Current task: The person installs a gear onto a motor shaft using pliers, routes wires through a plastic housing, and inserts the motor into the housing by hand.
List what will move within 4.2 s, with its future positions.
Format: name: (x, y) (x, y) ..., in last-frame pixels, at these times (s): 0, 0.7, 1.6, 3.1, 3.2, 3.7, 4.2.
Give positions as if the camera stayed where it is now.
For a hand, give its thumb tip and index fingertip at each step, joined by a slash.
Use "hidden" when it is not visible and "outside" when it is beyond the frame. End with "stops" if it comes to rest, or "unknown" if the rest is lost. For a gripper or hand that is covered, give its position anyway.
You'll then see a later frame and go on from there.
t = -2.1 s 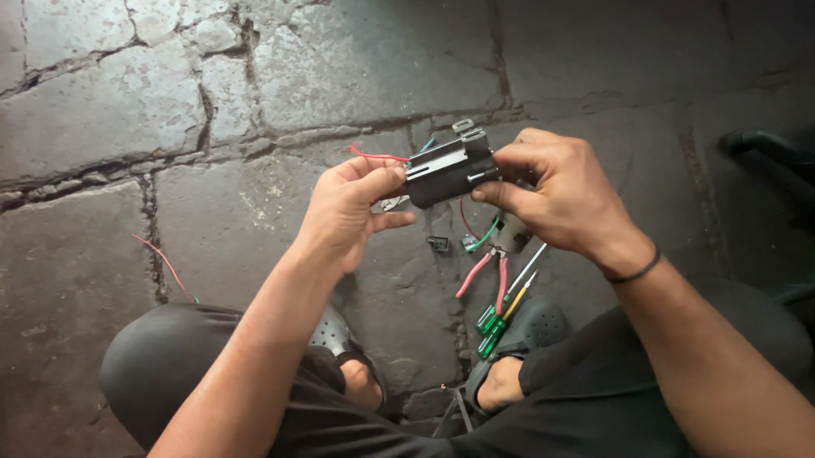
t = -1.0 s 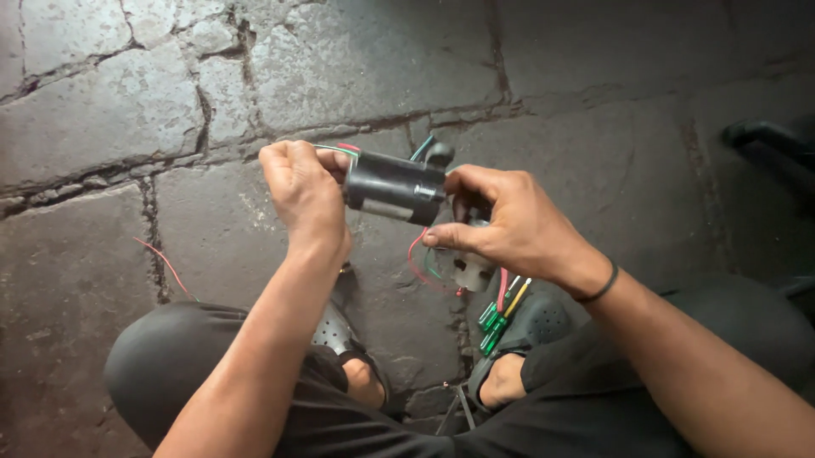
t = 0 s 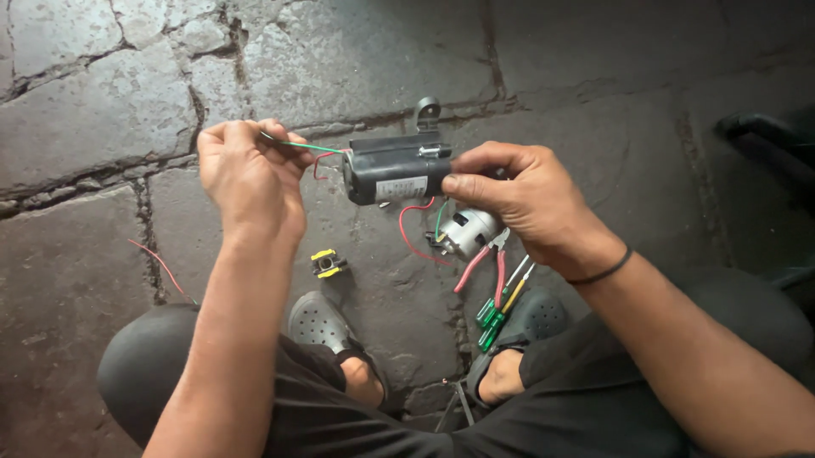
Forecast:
black plastic motor housing: (397, 169) (426, 171) (400, 171) (408, 172) (411, 172) (405, 187) (403, 186)
silver DC motor with red and green wires: (471, 229) (499, 217) (529, 189) (531, 159) (528, 155) (515, 162) (515, 152)
left hand: (251, 125)/(241, 121) (362, 164)/(432, 191) (352, 167)/(390, 179) (368, 162)/(392, 177) (370, 161)/(400, 181) (372, 163)/(409, 185) (371, 159)/(405, 192)
right hand: (452, 183)/(446, 176) (471, 181)/(469, 158) (507, 166)/(511, 152) (508, 130)/(521, 119) (515, 125)/(523, 119) (547, 104)/(530, 119) (550, 139)/(544, 114)

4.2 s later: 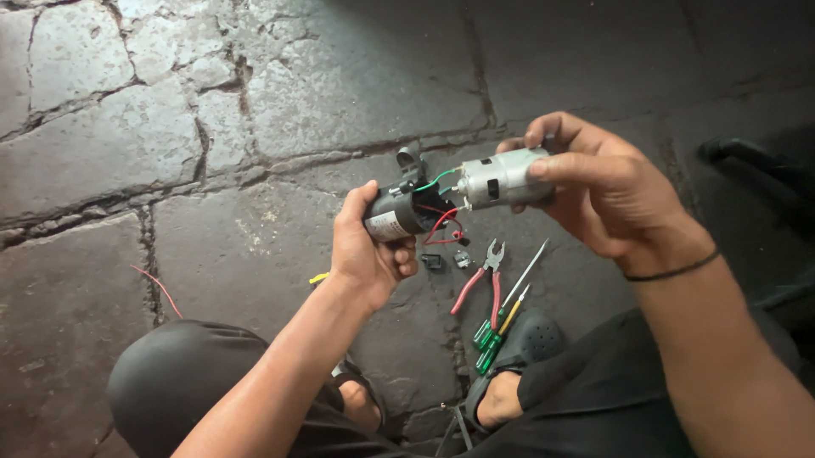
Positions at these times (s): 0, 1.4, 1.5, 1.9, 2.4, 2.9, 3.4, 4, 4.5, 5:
black plastic motor housing: (400, 210) (400, 210) (402, 210) (405, 209) (408, 209) (398, 209) (408, 208) (400, 211) (413, 210) (423, 203)
silver DC motor with red and green wires: (506, 178) (482, 187) (483, 188) (513, 189) (497, 214) (528, 194) (496, 185) (529, 162) (510, 141) (505, 158)
left hand: (369, 184)/(403, 215) (368, 182)/(398, 215) (370, 181)/(399, 215) (368, 180)/(403, 215) (371, 178)/(405, 213) (360, 181)/(400, 202) (364, 178)/(402, 195) (362, 181)/(408, 193) (370, 186)/(410, 197) (380, 188)/(421, 191)
right hand: (537, 166)/(531, 142) (495, 201)/(488, 158) (497, 199)/(488, 155) (544, 162)/(521, 128) (515, 183)/(492, 174) (554, 168)/(528, 160) (502, 208)/(484, 186) (535, 159)/(544, 133) (500, 168)/(509, 150) (507, 161)/(523, 145)

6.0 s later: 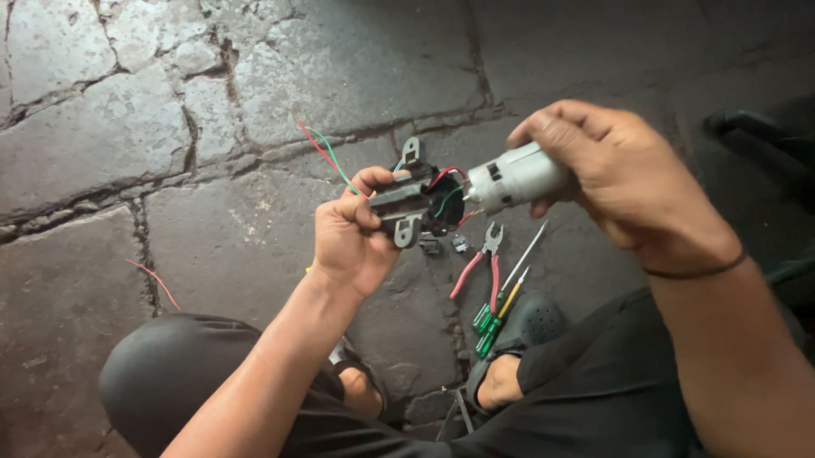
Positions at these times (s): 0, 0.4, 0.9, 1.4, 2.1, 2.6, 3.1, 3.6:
black plastic motor housing: (415, 201) (413, 203) (421, 206) (404, 205) (397, 203) (400, 204) (399, 209) (385, 203)
silver DC motor with red and green wires: (517, 178) (496, 187) (495, 177) (465, 184) (471, 170) (478, 161) (488, 153) (457, 175)
left hand: (370, 221)/(384, 174) (378, 217)/(386, 167) (385, 210)/(413, 176) (370, 212)/(392, 173) (361, 199)/(388, 172) (358, 199)/(387, 171) (355, 200)/(394, 165) (337, 195)/(369, 166)
right hand: (540, 119)/(515, 143) (509, 136)/(486, 156) (499, 165)/(490, 148) (486, 212)/(469, 134) (488, 179)/(493, 126) (502, 154)/(504, 117) (531, 143)/(532, 115) (474, 183)/(502, 149)

